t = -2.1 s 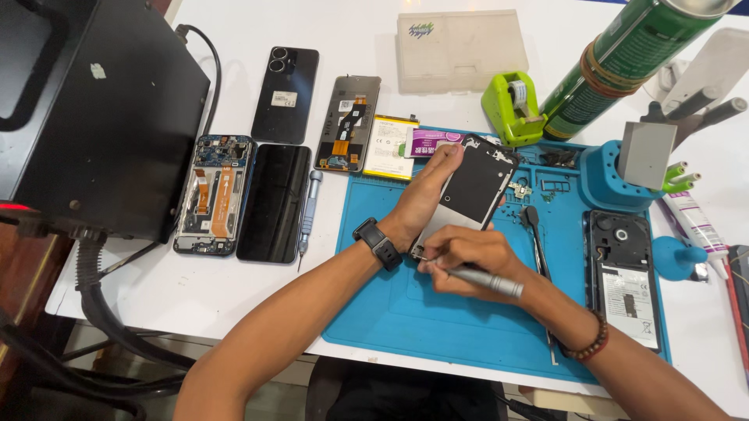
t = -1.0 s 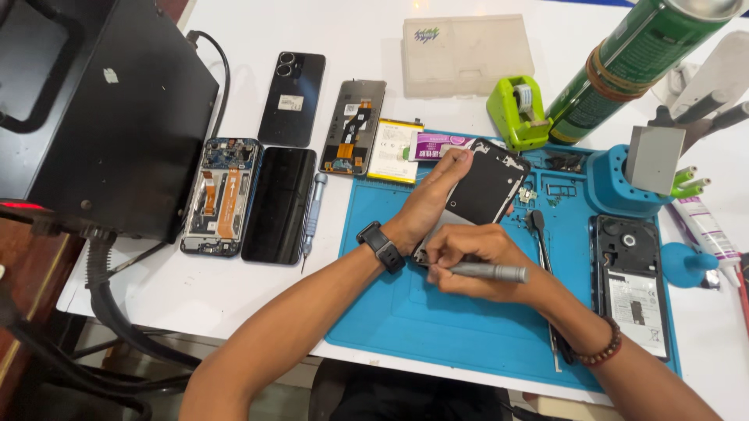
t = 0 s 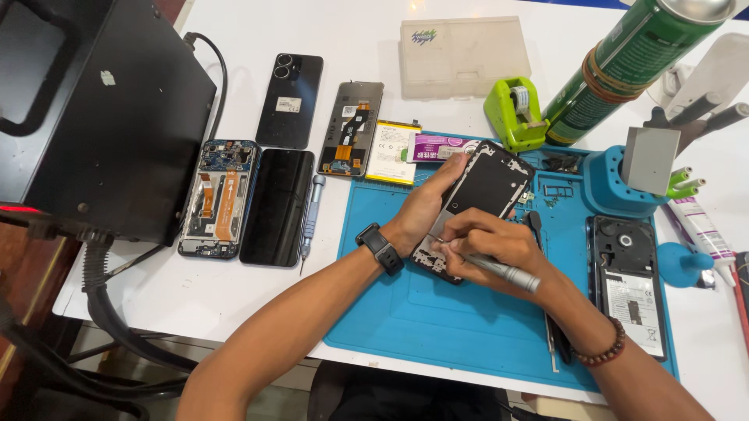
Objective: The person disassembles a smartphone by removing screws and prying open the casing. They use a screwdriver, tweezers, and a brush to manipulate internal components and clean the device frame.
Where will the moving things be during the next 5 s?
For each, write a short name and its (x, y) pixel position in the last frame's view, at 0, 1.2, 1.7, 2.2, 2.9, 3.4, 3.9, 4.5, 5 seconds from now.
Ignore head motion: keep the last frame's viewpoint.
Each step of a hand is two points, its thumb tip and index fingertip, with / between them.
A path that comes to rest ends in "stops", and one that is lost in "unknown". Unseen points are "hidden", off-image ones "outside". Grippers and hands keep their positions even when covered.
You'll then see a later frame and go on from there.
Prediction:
black and silver phone frame: (474, 210) (483, 233) (483, 234) (482, 236) (487, 216) (489, 219) (486, 221) (489, 225) (495, 226)
thick silver screwdriver: (489, 264) (564, 228) (570, 231) (558, 241) (614, 236) (588, 235) (582, 233) (586, 239) (587, 244)
left hand: (457, 155)/(485, 158) (480, 171)/(511, 179) (485, 173)/(515, 185) (487, 177)/(512, 194) (468, 164)/(500, 170) (471, 168)/(498, 177) (469, 176)/(492, 182) (473, 182)/(498, 184) (482, 186)/(504, 188)
right hand: (443, 251)/(464, 251) (524, 188)/(550, 197) (524, 190)/(546, 196) (525, 192)/(553, 210) (574, 191)/(606, 197) (549, 189)/(580, 201) (547, 186)/(577, 201) (552, 190)/(577, 209) (554, 190)/(582, 206)

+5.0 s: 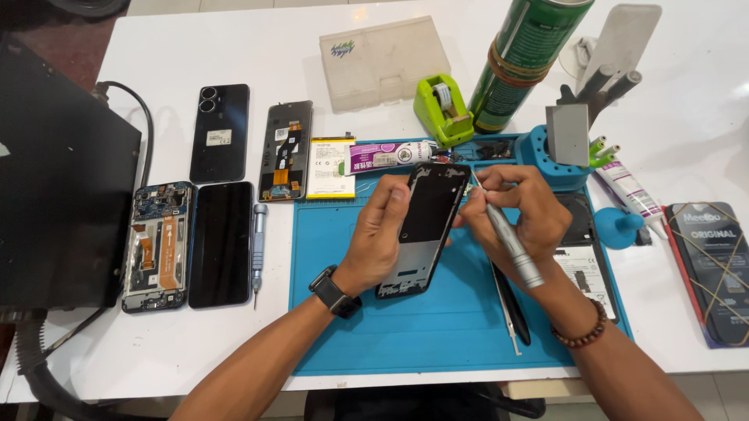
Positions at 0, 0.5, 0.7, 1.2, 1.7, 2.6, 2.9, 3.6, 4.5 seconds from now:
black and silver phone frame: (423, 230) (418, 231) (422, 230) (420, 231) (420, 232) (416, 226) (415, 224) (409, 222) (409, 224)
thick silver screwdriver: (507, 233) (503, 236) (502, 231) (504, 230) (500, 244) (499, 244) (502, 241) (480, 262) (620, 181)
left hand: (401, 194)/(426, 192) (398, 191)/(423, 189) (399, 192)/(425, 192) (399, 193)/(424, 190) (402, 192)/(423, 192) (394, 194)/(416, 188) (393, 193)/(415, 191) (389, 180)/(409, 181) (389, 180)/(409, 190)
right hand: (470, 186)/(495, 198) (463, 196)/(487, 204) (467, 189)/(493, 197) (467, 188)/(493, 197) (461, 206)/(491, 218) (451, 228)/(476, 227) (450, 234)/(472, 230) (442, 264)/(463, 251) (529, 170)/(552, 190)

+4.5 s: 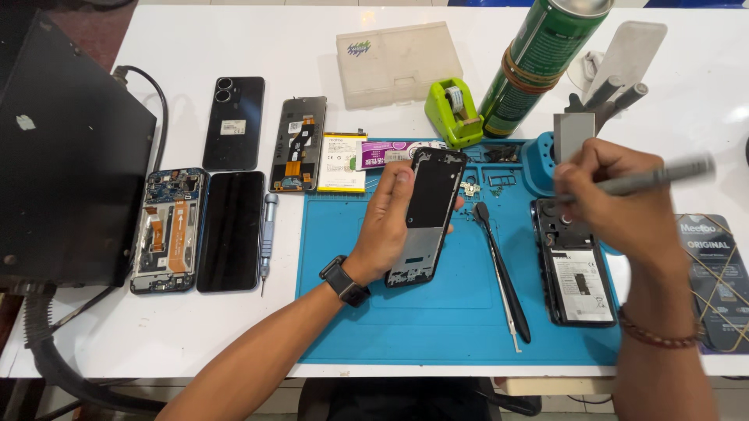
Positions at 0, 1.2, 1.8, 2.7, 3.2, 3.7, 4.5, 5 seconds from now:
black and silver phone frame: (425, 218) (404, 201) (376, 187) (389, 189) (399, 199) (411, 203) (416, 208) (424, 221)
thick silver screwdriver: (632, 184) (531, 256) stops
black cleaning brush: (501, 271) (488, 258) (467, 286) (469, 293) (445, 300) (479, 269) (492, 262) (471, 274)
left hand: (408, 173)/(426, 184) (369, 149)/(417, 151) (327, 131)/(393, 127) (346, 139)/(385, 131) (356, 141)/(423, 141) (374, 147)/(438, 149) (381, 151)/(437, 147) (386, 159)/(454, 166)
right hand: (544, 170)/(565, 191) (494, 275)/(482, 249) (478, 286)/(466, 267) (472, 304)/(466, 280) (446, 297)/(443, 287) (481, 280)/(482, 261) (489, 271)/(491, 261) (464, 268)/(472, 252)

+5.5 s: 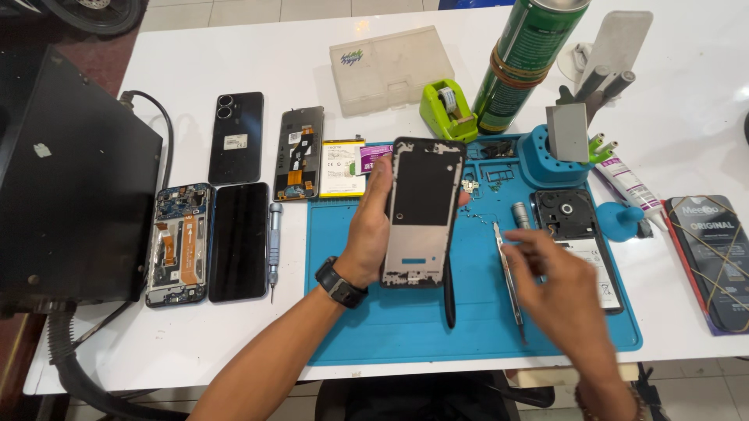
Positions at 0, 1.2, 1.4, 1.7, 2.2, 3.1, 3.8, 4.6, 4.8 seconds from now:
black and silver phone frame: (423, 214) (407, 203) (411, 202) (410, 203) (411, 199) (417, 202) stops
thin metal scalpel tool: (509, 282) (497, 236) (490, 185) (473, 178) (479, 174) (487, 177) (476, 192) (537, 172) (513, 170)
left hand: (382, 161)/(440, 159) (365, 148)/(430, 145) (369, 150)/(429, 151) (367, 151)/(401, 140) (378, 145)/(427, 146) (375, 151)/(428, 149) (380, 154)/(428, 152) (382, 152)/(421, 146) (387, 151)/(426, 154)
right hand: (497, 257)/(499, 242) (522, 226)/(518, 224) (510, 169)/(500, 158) (493, 163)/(489, 148) (497, 163)/(495, 149) (512, 164)/(509, 156) (508, 167)/(498, 167) (539, 146)/(553, 119) (521, 173)/(508, 153)

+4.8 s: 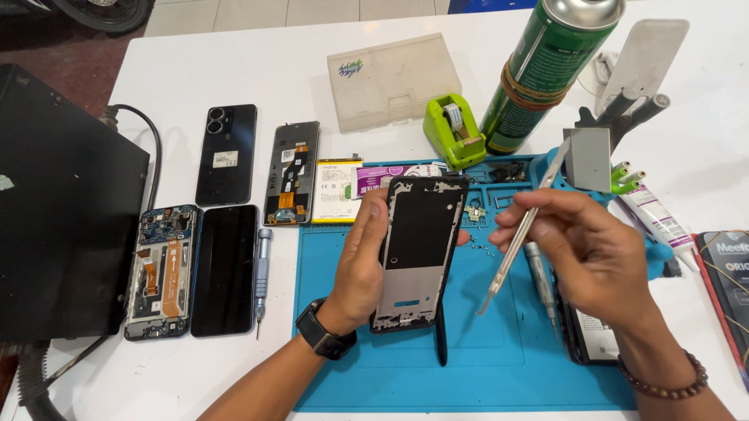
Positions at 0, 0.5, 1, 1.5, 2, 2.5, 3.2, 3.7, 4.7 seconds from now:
black and silver phone frame: (418, 255) (425, 262) (434, 272) (434, 276) (427, 267) (429, 267) (427, 267) (422, 261) (418, 258)
thin metal scalpel tool: (525, 226) (616, 236) (609, 239) (583, 243) (572, 277) (575, 267) (572, 262) (552, 262) (545, 274)
left hand: (379, 199)/(425, 199) (389, 212)/(428, 197) (407, 227)/(441, 208) (412, 229)/(442, 209) (398, 220)/(423, 201) (398, 222)/(426, 204) (402, 219)/(427, 200) (390, 208)/(418, 190) (387, 208)/(420, 193)
right hand: (535, 225)/(520, 200) (563, 226)/(559, 210) (545, 215)/(567, 205) (532, 226)/(554, 221) (505, 252)/(509, 237) (505, 245)/(507, 239) (501, 246)/(505, 242) (483, 262)/(493, 257) (479, 276)/(490, 272)

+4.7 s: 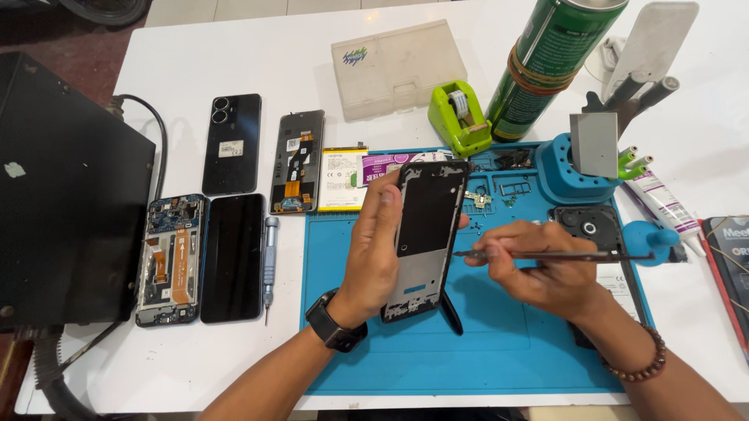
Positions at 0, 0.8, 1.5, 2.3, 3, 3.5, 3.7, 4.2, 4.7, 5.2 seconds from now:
thin metal scalpel tool: (550, 256) (513, 272) (508, 279) (475, 279) (479, 276) (474, 284) (469, 288) (461, 291) (455, 301) (455, 296)
right hand: (484, 260)/(495, 256) (463, 274)/(482, 270) (458, 287)/(477, 284) (450, 304)/(452, 291) (457, 300)/(460, 289) (456, 308)/(461, 297) (446, 312)/(446, 304) (435, 314)/(442, 304) (431, 321)/(441, 307) (430, 316)/(438, 302)

